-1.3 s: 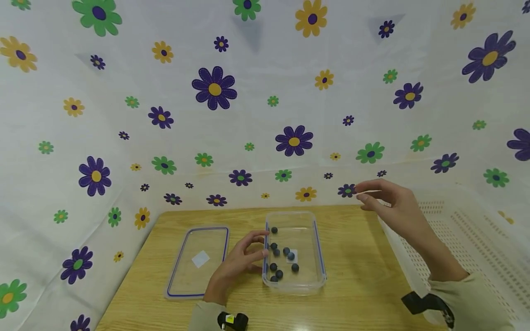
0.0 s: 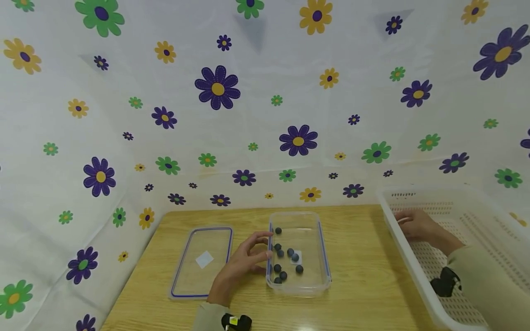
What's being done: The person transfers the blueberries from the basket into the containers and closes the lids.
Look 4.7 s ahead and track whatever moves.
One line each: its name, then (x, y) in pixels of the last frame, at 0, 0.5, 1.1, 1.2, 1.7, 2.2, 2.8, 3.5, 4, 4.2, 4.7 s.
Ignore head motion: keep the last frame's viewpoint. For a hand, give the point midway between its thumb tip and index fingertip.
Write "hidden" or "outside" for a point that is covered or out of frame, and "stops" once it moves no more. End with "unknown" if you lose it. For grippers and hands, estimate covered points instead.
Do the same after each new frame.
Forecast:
blueberry: hidden hidden (407, 203) (404, 201) (377, 204) (345, 209) (318, 216) (308, 254) stops
left hand: (273, 240) (273, 241) (274, 241) (273, 240) (273, 241) (274, 242) (273, 242) (274, 242) (268, 242) (258, 239) (213, 229)

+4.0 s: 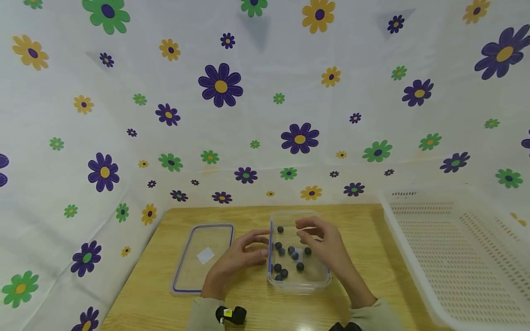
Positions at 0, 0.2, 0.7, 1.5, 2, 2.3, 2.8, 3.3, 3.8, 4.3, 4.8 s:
clear plastic lid with blue rim: (205, 257) (205, 257) (205, 257) (207, 257) (211, 239) (227, 226) (277, 222) (289, 216) (294, 219) (298, 234) (298, 240)
left hand: (269, 239) (258, 236) (215, 226) (188, 239) (189, 225) (203, 215) (248, 216) (258, 213) (267, 219) (273, 227) (276, 232)
right hand: (297, 227) (287, 230) (250, 238) (235, 254) (240, 239) (257, 224) (306, 217) (322, 212) (322, 213) (320, 224) (319, 230)

